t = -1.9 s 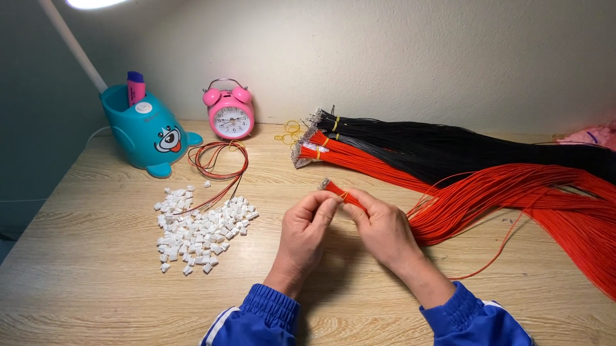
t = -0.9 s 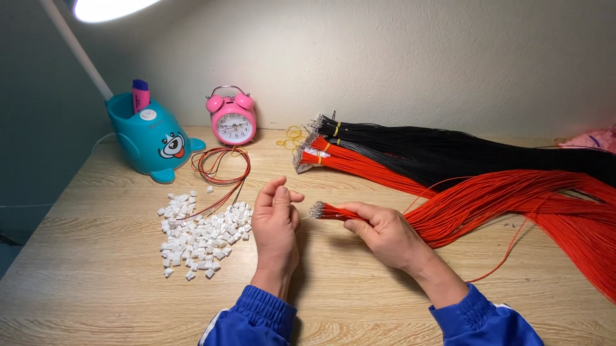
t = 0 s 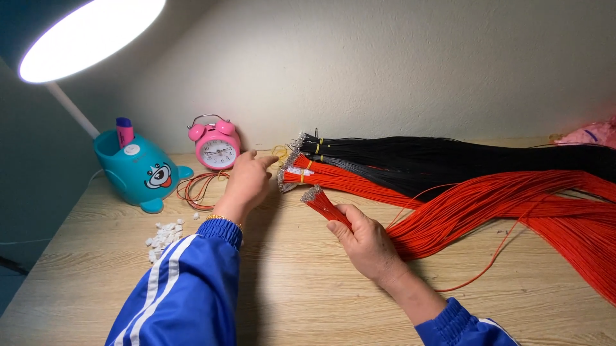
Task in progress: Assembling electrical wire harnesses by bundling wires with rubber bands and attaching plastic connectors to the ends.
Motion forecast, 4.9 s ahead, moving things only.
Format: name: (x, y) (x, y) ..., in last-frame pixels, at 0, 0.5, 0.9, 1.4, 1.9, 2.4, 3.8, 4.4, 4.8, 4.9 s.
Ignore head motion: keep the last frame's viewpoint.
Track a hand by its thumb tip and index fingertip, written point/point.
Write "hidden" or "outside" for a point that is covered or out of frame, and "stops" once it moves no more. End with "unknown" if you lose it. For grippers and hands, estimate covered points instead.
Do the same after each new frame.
bundle of red wires: (448, 213) (446, 217) (444, 220) (441, 221) (441, 224) (448, 276) (424, 283) (421, 280) (425, 278) (429, 276)
left hand: (268, 174)/(273, 161) (282, 170)/(281, 168) (332, 217)/(325, 208) (332, 218)/(323, 214) (322, 221)/(295, 188) (324, 292)/(326, 265) (291, 267)/(291, 271) (259, 265)/(259, 252) (233, 258)/(232, 260) (234, 256)/(230, 259)
right hand: (332, 221)/(329, 215) (333, 222)/(331, 219) (329, 220)/(329, 221) (329, 228)/(327, 222) (327, 236)/(328, 235) (321, 295)/(329, 307) (285, 282)/(298, 286) (297, 272)/(310, 276) stops

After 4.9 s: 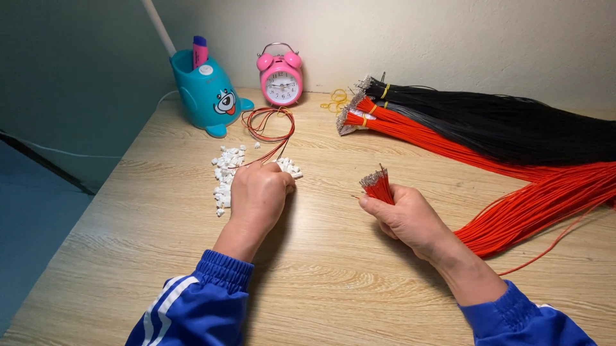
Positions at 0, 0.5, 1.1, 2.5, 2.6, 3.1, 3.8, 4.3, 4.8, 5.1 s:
bundle of red wires: (502, 221) (505, 221) (491, 226) (494, 223) (498, 220) (486, 224) (498, 219) stops
coiled red and black wire harness: (269, 125) (269, 125) (269, 125) (317, 108) (325, 134) (329, 148) (375, 149) (361, 173) (366, 174) (361, 145)
left hand: (293, 185)/(289, 188) (344, 186)/(344, 187) (347, 196)/(352, 185) (292, 122)/(290, 128) (303, 145)/(305, 145) (316, 148)/(318, 155) (356, 145)/(355, 147) (302, 163)/(298, 160) (326, 160)/(324, 160) (330, 134)/(326, 130)
right hand: (360, 202)/(371, 208) (361, 198)/(372, 203) (360, 202)/(368, 201) (371, 191)/(373, 192) (373, 187)/(379, 191) stops

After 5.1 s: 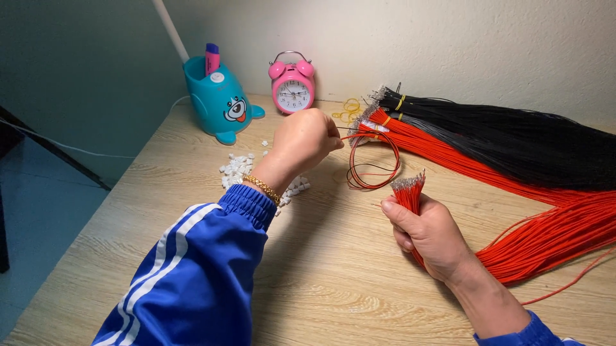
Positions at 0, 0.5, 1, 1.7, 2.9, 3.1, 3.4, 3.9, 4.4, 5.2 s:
bundle of red wires: (520, 250) (503, 248) (496, 247) (500, 248) (530, 249) (528, 247) (531, 247) (533, 250) (533, 250) (535, 245)
yellow rubber band: (340, 170) (340, 170) (340, 170) (340, 170) (340, 170) (340, 170) (340, 170) (340, 170) (344, 158) (344, 103)
coiled red and black wire harness: (372, 160) (365, 169) (365, 169) (365, 169) (365, 169) (363, 167) (348, 150) (311, 122) (305, 141) (305, 141)
left hand: (340, 146)/(335, 142) (277, 169)/(274, 168) (290, 179)/(288, 178) (288, 164)/(287, 156) (360, 216)/(369, 192) (358, 196)/(359, 191) (330, 156)/(330, 153) (293, 117)/(301, 112) (337, 174)/(342, 171) (332, 103)/(335, 95)

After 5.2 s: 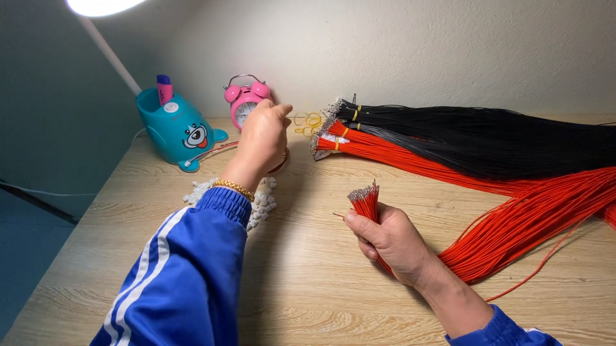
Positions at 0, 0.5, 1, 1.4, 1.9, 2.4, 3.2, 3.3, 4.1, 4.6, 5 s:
bundle of red wires: (486, 242) (493, 250) (478, 248) (480, 251) (486, 253) (486, 253) (488, 253) (491, 254) (495, 252) (494, 254) (488, 253)
left hand: (288, 122)/(290, 113) (330, 229)/(331, 217) (327, 229)/(333, 218) (329, 230)/(334, 218) (330, 229)/(334, 218) (331, 225)/(333, 215) (329, 224)/(333, 216) (329, 222)/(332, 215) (329, 224)/(333, 217) (330, 226)/(334, 219) (333, 227)/(337, 222)
right hand: (346, 216)/(354, 225) (340, 234)/(349, 234) (343, 230)/(351, 235) (346, 228)/(353, 234) (344, 234)/(350, 238) (344, 228)/(351, 233) (345, 226)/(353, 232) (346, 227)/(354, 232) (347, 229)/(352, 230) (344, 231)/(350, 235) (340, 231)/(342, 234)

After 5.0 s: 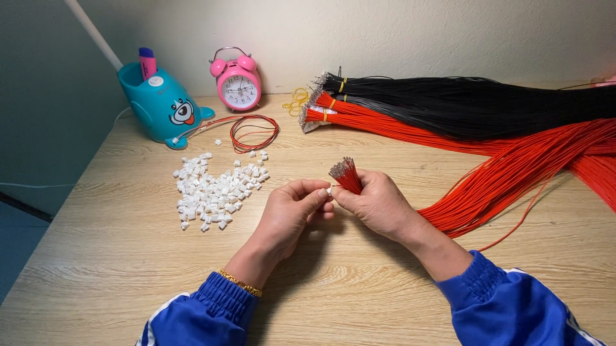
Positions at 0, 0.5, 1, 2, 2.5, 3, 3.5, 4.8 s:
bundle of red wires: (472, 198) (490, 191) (480, 195) stops
white plastic connector: (329, 191) (315, 184) (315, 201) (316, 240) (312, 222) (312, 225) (314, 231) (311, 231)
left hand: (326, 189)/(329, 186) (313, 184)/(316, 179) (335, 182)/(331, 177) (328, 190)/(329, 195) (313, 176)/(324, 182) (325, 186)/(326, 190) (325, 186)/(326, 185) (306, 168)/(310, 170)
right hand: (334, 192)/(335, 194) (341, 167)/(352, 178) (334, 184)/(343, 190) (333, 199)/(336, 194) (334, 189)/(340, 182) (333, 191)/(339, 184) stops

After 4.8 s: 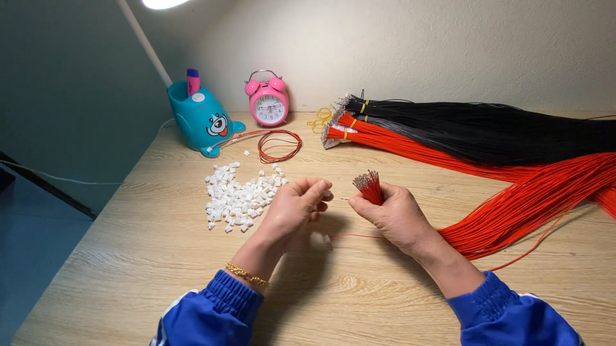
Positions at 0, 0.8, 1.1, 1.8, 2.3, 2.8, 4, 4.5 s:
white plastic connector: (325, 239) (326, 241) (325, 242) (325, 243) (325, 243) (327, 255) stops
white plastic connector: (327, 192) (341, 198) (338, 196) (340, 197) (344, 201) hidden (333, 243) (334, 244)
left hand: (325, 181)/(329, 184) (335, 195)/(343, 192) (332, 192)/(340, 192) (334, 192)/(341, 194) (341, 195)/(343, 195) (342, 198)/(342, 197) (340, 194)/(338, 197) (323, 186)/(323, 185)

